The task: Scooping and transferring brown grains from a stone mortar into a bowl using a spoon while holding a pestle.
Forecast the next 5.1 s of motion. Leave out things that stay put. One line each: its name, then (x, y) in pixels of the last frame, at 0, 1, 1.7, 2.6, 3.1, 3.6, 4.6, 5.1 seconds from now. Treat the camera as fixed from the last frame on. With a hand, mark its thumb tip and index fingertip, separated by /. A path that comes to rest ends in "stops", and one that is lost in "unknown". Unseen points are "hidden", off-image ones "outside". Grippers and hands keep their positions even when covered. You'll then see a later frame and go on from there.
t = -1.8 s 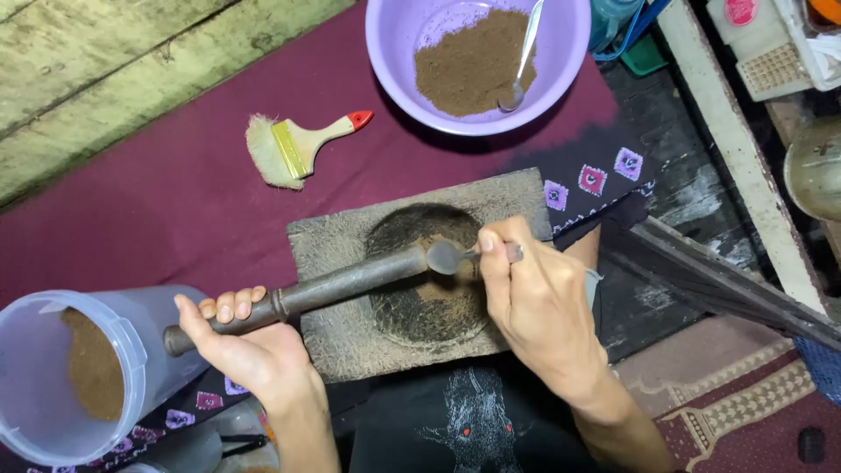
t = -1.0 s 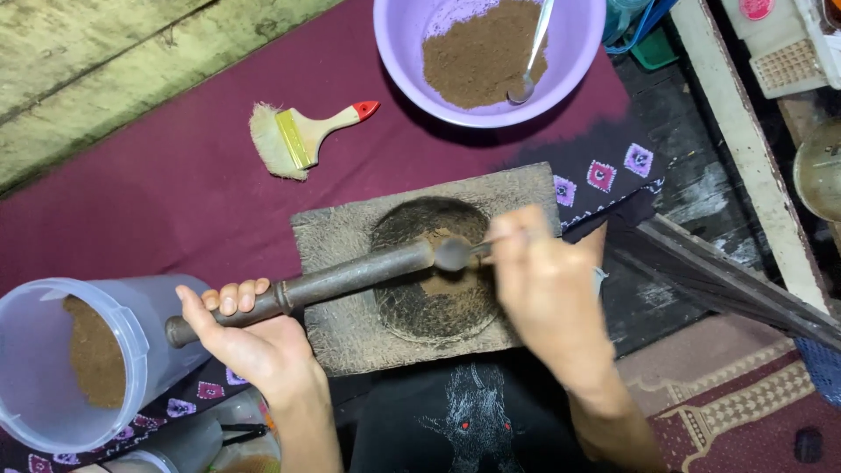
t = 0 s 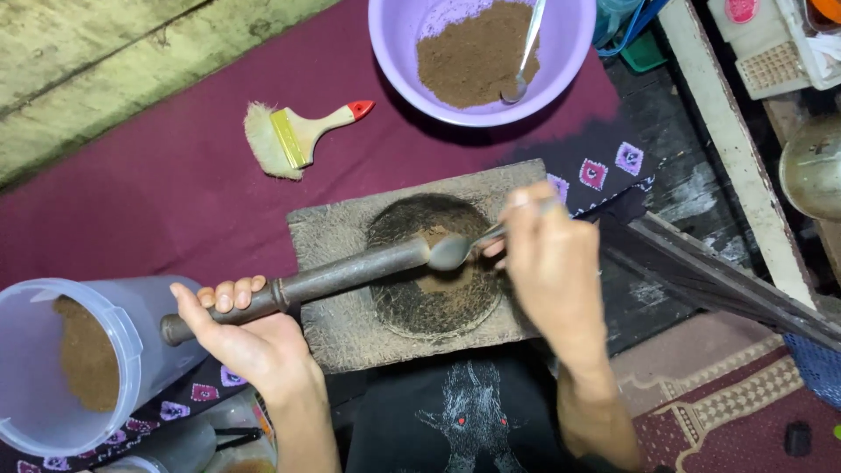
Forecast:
metal spoon: (489, 236) (480, 232) (443, 250) (504, 223) (512, 233) (493, 268) (459, 308) (468, 307)
left hand: (172, 290)/(209, 310) (172, 289)/(210, 311) (171, 290)/(208, 312) (163, 265)/(184, 253) (148, 264)/(192, 295) (146, 273)/(187, 277) (163, 268)/(193, 291) (172, 274)/(194, 295)
right hand: (523, 200)/(512, 220) (503, 206)/(499, 218) (447, 248)/(449, 251) (546, 206)/(528, 219) (555, 211)/(531, 224) (523, 283)/(508, 268) (484, 353)/(469, 349) (488, 355)/(476, 341)

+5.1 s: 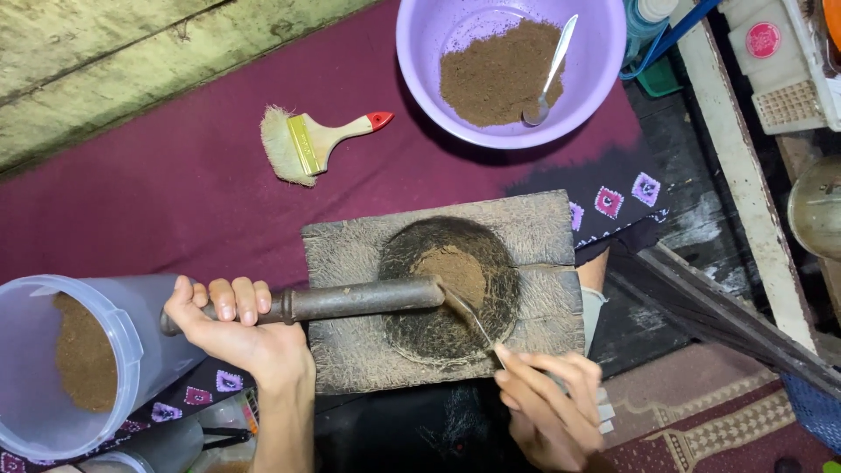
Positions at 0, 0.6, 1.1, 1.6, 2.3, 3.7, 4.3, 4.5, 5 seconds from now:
metal spoon: (488, 339) (490, 336) (508, 319) (496, 355) (485, 349) (501, 329) (496, 336) (511, 321) (492, 334)
left hand: (185, 285)/(205, 307) (191, 297)/(208, 319) (193, 302)/(210, 321) (190, 288)/(210, 311) (191, 287)/(208, 310) (189, 287)/(207, 310) (187, 290)/(210, 312) stops
right hand: (508, 393)/(494, 375) (509, 380)/(494, 366) (524, 358)/(516, 346) (522, 398)/(509, 389) (493, 392)/(490, 377) (518, 376)/(507, 361) (520, 389)/(512, 366) (537, 361)/(528, 344) (516, 380)/(514, 361)

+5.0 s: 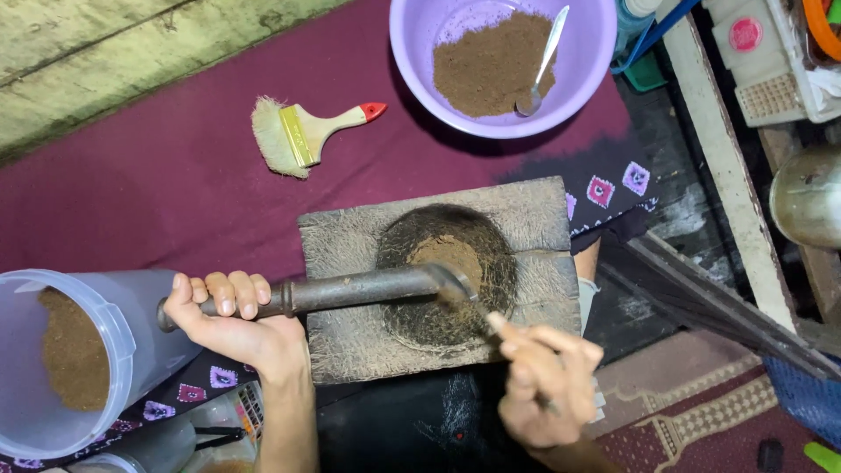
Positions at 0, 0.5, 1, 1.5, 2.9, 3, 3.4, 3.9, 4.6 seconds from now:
metal spoon: (490, 319) (517, 295) (544, 306) (524, 298) (493, 277) (523, 269) (533, 271) (531, 273) (527, 288)
left hand: (181, 283)/(205, 302) (183, 286)/(209, 306) (180, 315)/(221, 334) (194, 312)/(217, 332) stops
right hand: (514, 363)/(511, 345) (540, 315)/(531, 303) (580, 318)/(568, 314) (550, 300)/(541, 301) (509, 274)/(500, 273) (547, 274)/(537, 266) (580, 263)/(586, 257) (554, 277)/(567, 273) (537, 304)/(533, 276)

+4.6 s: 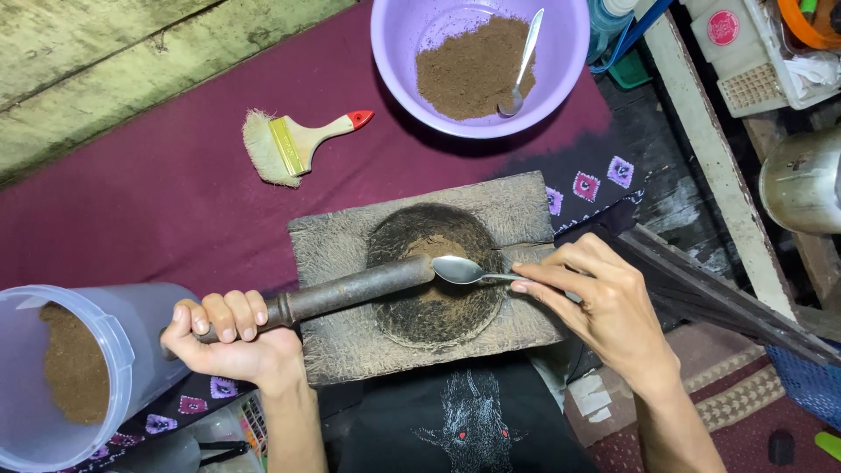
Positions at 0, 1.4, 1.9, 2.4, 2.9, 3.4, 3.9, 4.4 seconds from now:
right hand: (518, 292)/(513, 265) (534, 298)/(479, 269) (536, 293)/(492, 271) (531, 293)/(489, 271) (518, 281)/(486, 265) (516, 307)/(483, 276) (535, 292)/(495, 275) (517, 282)/(487, 268)

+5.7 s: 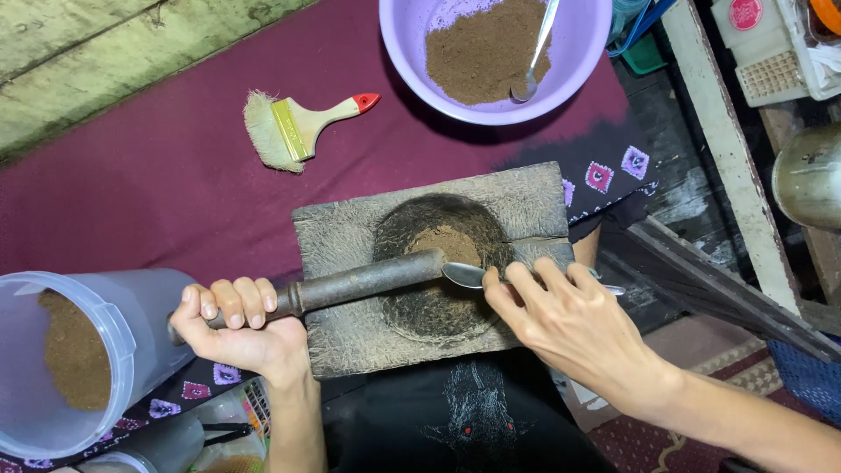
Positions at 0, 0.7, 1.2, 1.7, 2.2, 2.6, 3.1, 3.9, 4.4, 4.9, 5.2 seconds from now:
metal spoon: (520, 282) (507, 278) (529, 253) (520, 266) (466, 262) (484, 261) (466, 263) (470, 267) (491, 258) (485, 263) (493, 257)
right hand: (538, 282)/(502, 270) (556, 284)/(516, 264) (544, 273)/(527, 251) (546, 277)/(528, 265) (495, 275)/(499, 276) (518, 266)/(515, 267) (498, 274)/(495, 277) (503, 278)/(502, 283) (523, 266)/(523, 271) (513, 270)/(507, 271) (527, 269)/(508, 258)

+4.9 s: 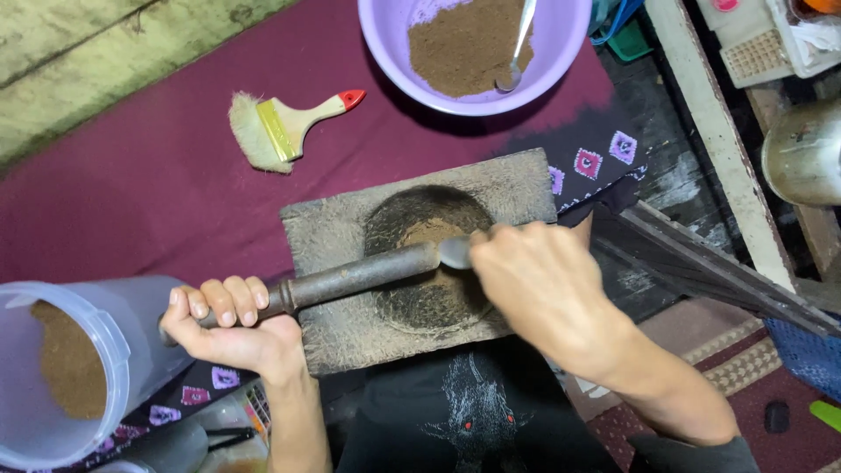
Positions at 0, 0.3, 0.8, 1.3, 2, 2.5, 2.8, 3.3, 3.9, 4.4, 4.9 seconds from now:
metal spoon: (473, 251) (481, 244) (499, 229) (503, 247) (505, 236) (500, 245) (500, 247) (498, 250) (501, 246) (502, 248) (505, 236)
right hand: (501, 256)/(495, 258) (514, 255)/(495, 245) (508, 237)/(486, 231) (533, 253)/(474, 229) (525, 241)/(473, 219) (519, 258)/(478, 213) (497, 256)/(483, 212) (489, 263)/(477, 233) (493, 266)/(477, 238) (495, 266)/(489, 252) (511, 271)/(485, 222)

